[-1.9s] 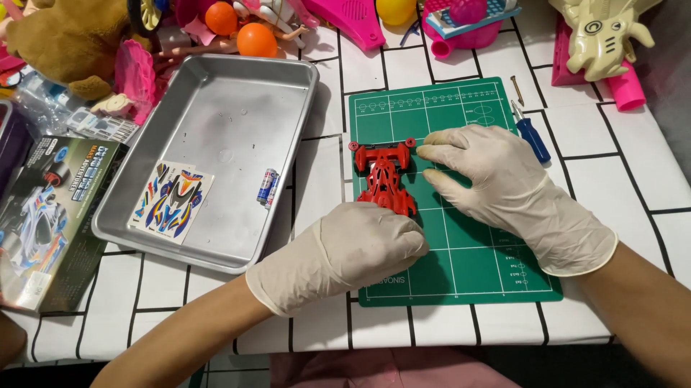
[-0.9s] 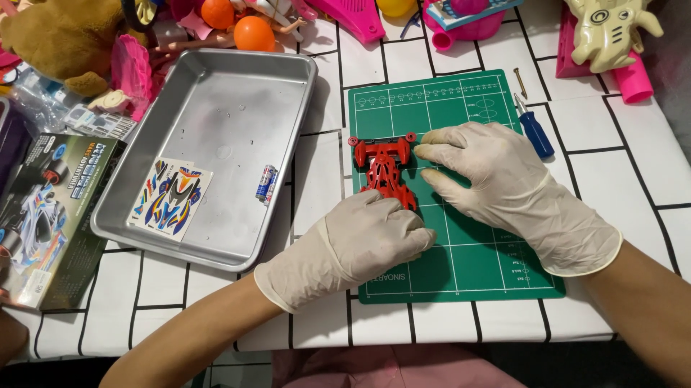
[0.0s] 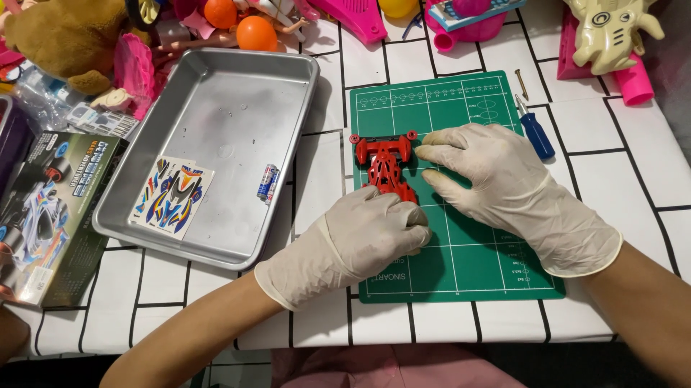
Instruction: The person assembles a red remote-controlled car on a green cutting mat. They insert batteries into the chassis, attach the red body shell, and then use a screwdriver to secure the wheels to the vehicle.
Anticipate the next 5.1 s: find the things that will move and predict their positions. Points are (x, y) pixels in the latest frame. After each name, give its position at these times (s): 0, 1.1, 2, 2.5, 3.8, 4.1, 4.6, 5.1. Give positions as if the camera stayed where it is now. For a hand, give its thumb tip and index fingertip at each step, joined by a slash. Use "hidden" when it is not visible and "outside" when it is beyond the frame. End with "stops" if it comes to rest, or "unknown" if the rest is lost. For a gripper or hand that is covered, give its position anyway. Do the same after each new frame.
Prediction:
blue-handled screwdriver: (534, 129) (534, 129) (534, 129) (534, 124) (520, 151) (519, 152) (546, 142) (553, 114)
tiny metal screw: hidden hidden hidden hidden (452, 158) (453, 158) (449, 152) (444, 137)
left hand: (421, 233)/(415, 236) (241, 47)/(237, 25) (233, 114)/(235, 106) (222, 107)/(226, 106) (431, 153)/(477, 103) (435, 158)/(480, 104) (428, 148)/(473, 93) (425, 132)/(466, 71)
right hand: (425, 169)/(418, 151) (430, 169)/(422, 148) (543, 110)/(557, 106) (528, 132)/(536, 110) (491, 167)/(496, 132) (492, 169)/(494, 136) (511, 156)/(505, 118) (521, 136)/(551, 51)

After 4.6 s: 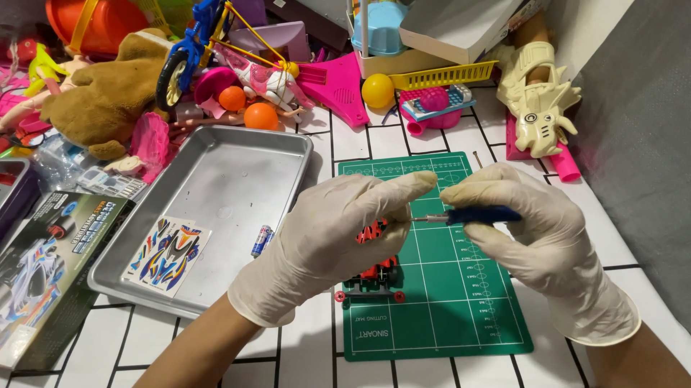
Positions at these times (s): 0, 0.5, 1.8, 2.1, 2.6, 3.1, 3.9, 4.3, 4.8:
blue-handled screwdriver: (471, 216) (474, 196) (479, 191) (482, 190) (481, 190) (473, 207) (479, 206) (427, 231) (403, 253)
tiny metal screw: (412, 220) (409, 208) (410, 205) (415, 204) (410, 205) (411, 209) (416, 215) (400, 262) (389, 288)
left hand: (398, 216)/(425, 178) (396, 204)/(419, 164) (404, 200)/(417, 172) (412, 209)/(416, 167) (407, 196)/(410, 165) (402, 196)/(417, 171) (399, 210)/(407, 167) (373, 289)/(373, 260) (394, 297)/(390, 273)
right hand: (462, 224)/(453, 195) (466, 209)/(482, 149) (473, 201)/(498, 148) (474, 201)/(504, 145) (473, 201)/(502, 147) (471, 221)/(499, 163) (479, 215)/(512, 154) (438, 245)/(451, 197) (422, 270)/(422, 228)

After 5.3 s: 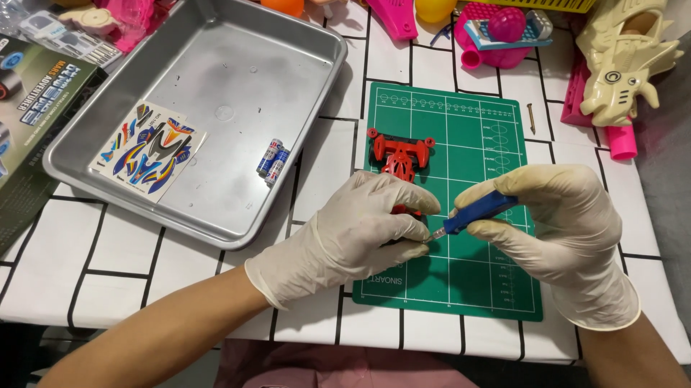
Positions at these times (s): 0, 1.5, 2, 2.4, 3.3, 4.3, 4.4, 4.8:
blue-handled screwdriver: (473, 213) (460, 229) (451, 230) (449, 231) (446, 236) (451, 233) (455, 237) (449, 239)
left hand: (434, 248)/(426, 237) (405, 264)/(430, 213) (408, 253)/(431, 212) (408, 254)/(429, 213) (406, 250)/(430, 210) stops
right hand: (470, 233)/(491, 189) (456, 246)/(473, 202) (449, 246)/(460, 208) (446, 249)/(455, 212) (452, 244)/(450, 213) (471, 246)/(458, 209) (469, 251)/(460, 219) (462, 248)/(452, 224)

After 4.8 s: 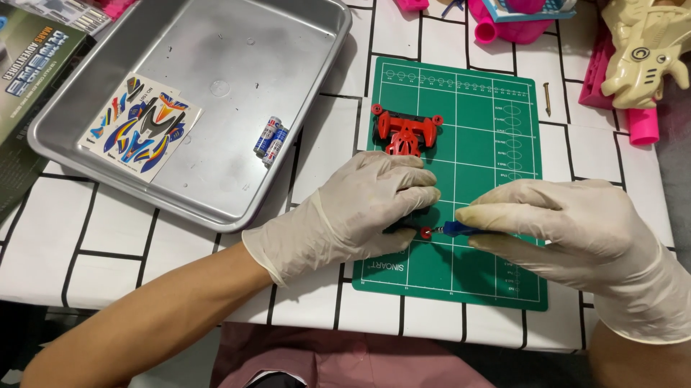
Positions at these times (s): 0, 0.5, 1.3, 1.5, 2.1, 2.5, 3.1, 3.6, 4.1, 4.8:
blue-handled screwdriver: (460, 228) (470, 235) (476, 236) (476, 235) (512, 205) (513, 171) (506, 160) (505, 179) (543, 148) (562, 142)
left hand: (412, 233)/(438, 195) (411, 231)/(436, 196) (411, 233)/(437, 195) (411, 233)/(437, 195) (398, 166)/(408, 135) (261, 85)/(261, 82) (265, 84)/(273, 76) (398, 197)/(392, 185) (430, 276)/(444, 275) (458, 270)/(446, 284)
right hand: (473, 237)/(464, 213) (475, 272)/(472, 215) (466, 271)/(524, 231) (480, 272)/(527, 229) (516, 206)/(533, 200) (541, 146)/(530, 147) (525, 143)/(527, 109) (524, 183)/(545, 137) (554, 148)/(581, 103) (584, 143)/(604, 105)

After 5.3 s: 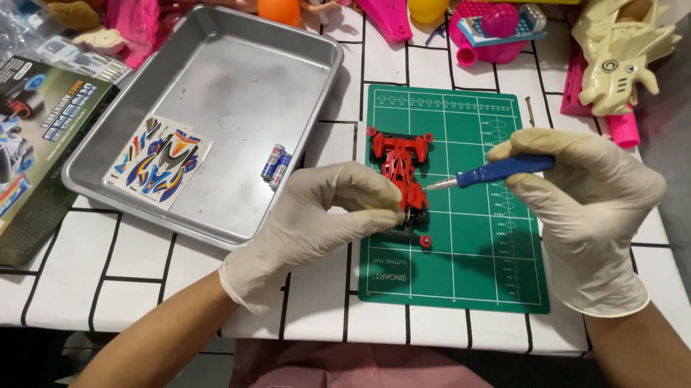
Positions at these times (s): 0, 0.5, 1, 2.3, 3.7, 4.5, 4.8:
blue-handled screwdriver: (492, 171) (478, 202) (472, 206) (474, 199) (376, 214) (374, 216) (369, 218)
tiny metal screw: (403, 216) (398, 200) (395, 201) (394, 194) (349, 233) stops
left hand: (396, 223)/(395, 202) (384, 204)/(385, 174) (386, 210)/(386, 178) (364, 178)/(368, 153) (344, 215)/(363, 195) (358, 235)/(362, 231) (356, 234)/(362, 232)
right hand: (508, 172)/(524, 138) (493, 213)/(509, 190) (480, 218)/(492, 195) (483, 206)/(500, 187) (391, 206)/(374, 180) (387, 211)/(372, 187) (384, 211)/(369, 193)

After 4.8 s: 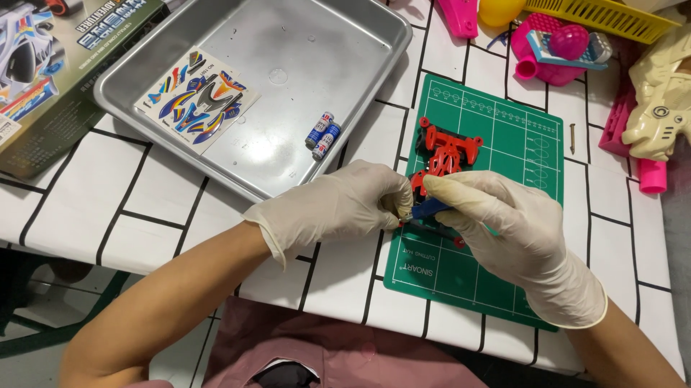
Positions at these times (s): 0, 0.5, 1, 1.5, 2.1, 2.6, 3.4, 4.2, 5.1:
blue-handled screwdriver: (429, 208) (427, 208) (429, 211) (427, 213) (418, 220) (418, 223) (418, 225) (512, 196) (544, 182)
left hand: (394, 222)/(399, 221) (395, 220)/(397, 222) (393, 222)/(395, 224) (392, 223)/(393, 225) (390, 221)/(394, 228) (394, 221)/(392, 226) (395, 223)/(393, 227) (391, 220)/(400, 213) (270, 29)/(273, 22)
right hand: (442, 204)/(438, 183) (453, 206)/(436, 184) (442, 209)/(441, 187) (450, 205)/(438, 191) (441, 216)/(429, 209) (435, 223)/(428, 209) (423, 239)/(424, 211) (508, 207)/(536, 172) (536, 196)/(550, 163)

